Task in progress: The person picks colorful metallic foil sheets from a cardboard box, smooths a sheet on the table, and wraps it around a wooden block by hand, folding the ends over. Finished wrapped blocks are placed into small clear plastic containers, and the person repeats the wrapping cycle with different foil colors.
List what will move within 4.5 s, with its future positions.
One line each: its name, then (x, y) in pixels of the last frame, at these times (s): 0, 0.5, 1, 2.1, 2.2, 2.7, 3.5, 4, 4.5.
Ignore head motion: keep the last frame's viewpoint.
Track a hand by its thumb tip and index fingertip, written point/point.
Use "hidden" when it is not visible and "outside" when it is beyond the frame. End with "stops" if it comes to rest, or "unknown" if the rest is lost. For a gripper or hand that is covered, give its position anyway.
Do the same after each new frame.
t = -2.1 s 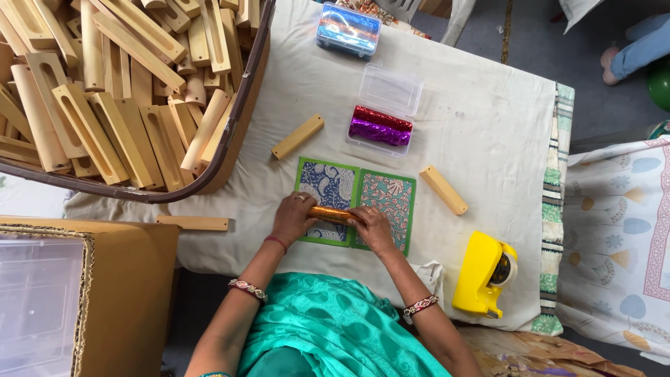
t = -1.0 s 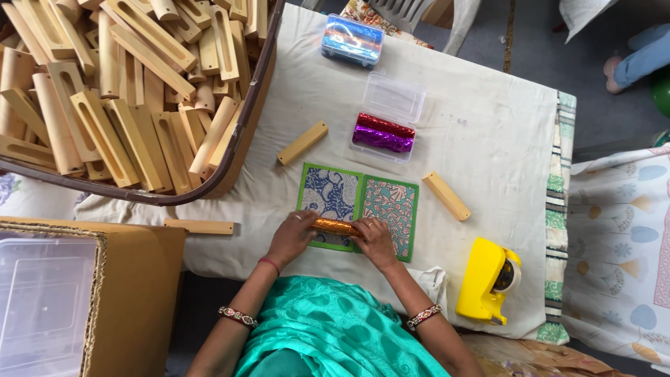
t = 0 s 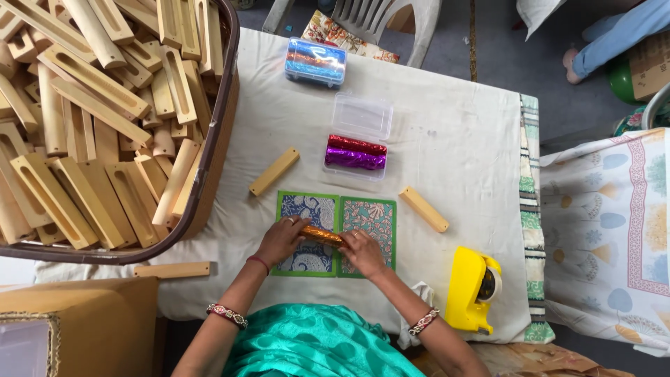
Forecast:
orange foil-wrapped block: (322, 236) (354, 158) stops
left hand: (303, 239)/(309, 219) (322, 163)/(319, 151) (336, 170)/(335, 157) (332, 165)/(333, 158) (333, 165)/(333, 159) (333, 163)/(331, 161) (316, 155)/(306, 144) (327, 157)/(325, 159) (325, 161)/(325, 160)
right hand: (341, 248)/(340, 233) (373, 178)/(377, 164) (369, 171)/(367, 158) (381, 176)/(382, 169) (379, 176)/(381, 172) (377, 177)/(383, 178) (392, 157)/(393, 153) (388, 145)/(397, 142) (388, 147)/(390, 140)

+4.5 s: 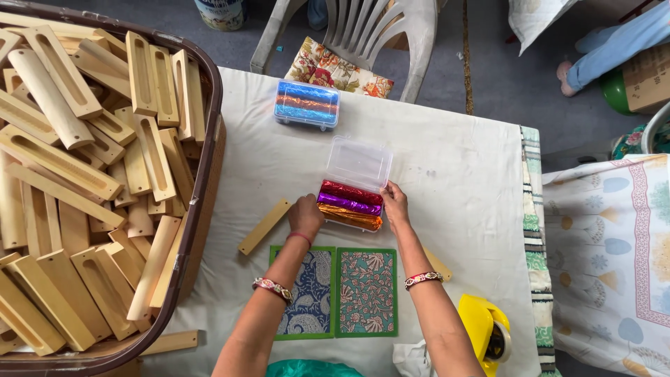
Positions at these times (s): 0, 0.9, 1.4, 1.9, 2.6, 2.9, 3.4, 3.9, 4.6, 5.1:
orange foil-wrapped block: (350, 217) (350, 217) (343, 219) (336, 245) (324, 256) (334, 190) (328, 232) (332, 242) (332, 244) (334, 247)
clear plastic container with red and purple blocks: (351, 204) (346, 207) (347, 209) (339, 237) (326, 249) (337, 184) (328, 224) (333, 233) stops
left hand: (314, 207)/(313, 206) (312, 209)/(307, 207) (313, 211)/(310, 215) (309, 234)/(309, 228) (297, 243)/(299, 235) (303, 249)/(298, 240) (303, 228)/(307, 222) (302, 231)/(308, 230) (314, 250)/(295, 223) (321, 257)/(312, 229)
right hand: (380, 188)/(383, 178) (361, 222)/(379, 199) (358, 221)/(375, 207) (363, 234)/(367, 220) (355, 247)/(354, 244) (364, 195)/(364, 197) (365, 231)/(362, 228) (368, 237)/(363, 239) stops

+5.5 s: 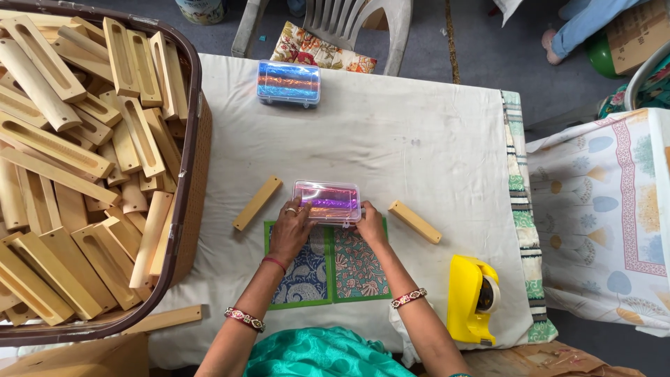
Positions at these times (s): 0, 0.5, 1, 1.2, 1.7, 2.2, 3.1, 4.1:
left hand: (315, 222)/(309, 202) (314, 225)/(309, 202) (308, 222)/(304, 201) (300, 214)/(290, 202) (297, 215)/(292, 207) (296, 209)/(294, 201) (296, 205)/(295, 199) (348, 234)/(357, 223)
right hand: (351, 211)/(356, 206) (358, 218)/(354, 212) (367, 213)/(364, 212) (355, 216)/(355, 213) (355, 216)/(354, 213) (364, 209)/(359, 214) (372, 215)/(363, 217) (369, 216)/(356, 212)

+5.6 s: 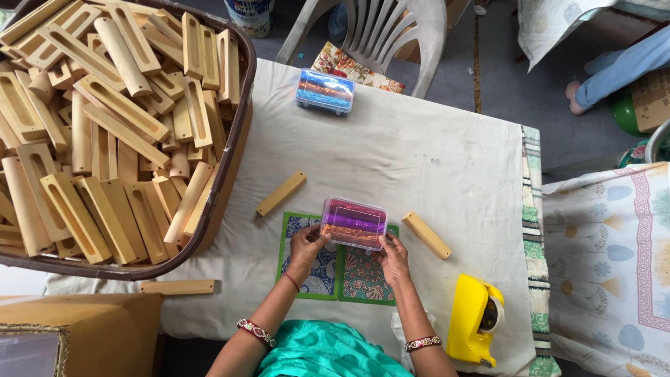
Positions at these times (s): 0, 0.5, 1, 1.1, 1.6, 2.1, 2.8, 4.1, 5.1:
orange foil-wrapped block: (352, 235) (356, 236) (363, 241) (365, 242) (365, 238) (365, 234) (358, 230) (385, 124) (385, 113)
clear plastic container with red and purple blocks: (354, 224) (358, 225) (363, 227) (363, 227) (362, 225) (363, 221) (356, 221) (389, 118) (385, 112)
left hand: (329, 236)/(323, 225) (335, 236)/(326, 228) (338, 234)/(341, 230) (341, 238)/(344, 233) (345, 237)/(343, 232) (350, 232)/(346, 230) (342, 235)/(340, 235) (327, 257)/(325, 245) (332, 248)/(329, 232)
right hand: (381, 238)/(380, 231) (385, 239)/(384, 234) (390, 240)/(387, 236) (391, 239)/(388, 236) (388, 237)/(384, 238) (378, 232)/(392, 221) (364, 230)/(389, 215) (408, 134)/(406, 137) (410, 202)/(425, 190)

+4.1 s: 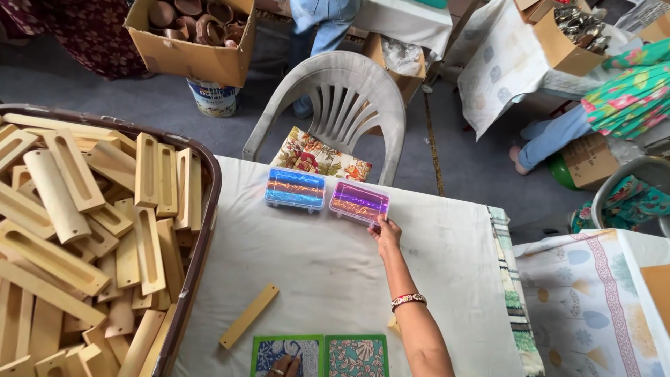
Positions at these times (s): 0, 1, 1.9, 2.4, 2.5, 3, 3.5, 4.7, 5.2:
orange foil-wrapped block: (356, 209) (348, 197) stops
clear plastic container with red and purple blocks: (359, 202) (347, 186) stops
left hand: (303, 367)/(300, 352) (309, 365)/(304, 345) outside (275, 356)/(279, 355) (273, 351)/(277, 352) (274, 349)/(277, 349) outside outside outside/(323, 343)
right hand: (380, 215)/(378, 216) (391, 296)/(406, 281) (406, 337)/(426, 315) outside outside outside outside outside outside

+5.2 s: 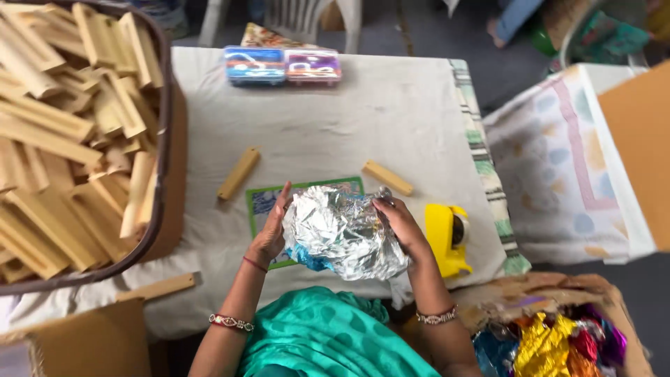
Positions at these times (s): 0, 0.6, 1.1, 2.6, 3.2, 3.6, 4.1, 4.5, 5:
blue and silver foil sheet: (340, 230) (281, 218) (270, 216) (282, 234) (281, 230) (287, 228) (319, 214) (322, 214) (356, 229)
left hand: (278, 207)/(288, 183) (242, 233)/(247, 239) (235, 241)/(241, 246) (277, 230)/(266, 204) (286, 226)/(281, 202) (290, 236)/(276, 205) (299, 236)/(283, 197) (303, 230)/(286, 193) (309, 229)/(312, 224)
right hand: (377, 201)/(371, 205) (324, 184)/(328, 174) (317, 253)/(307, 251) (303, 217)/(309, 202) (293, 211)/(288, 191) (302, 205)/(306, 182) (330, 260)/(335, 235) (322, 269)/(330, 243) (320, 250)/(341, 220)

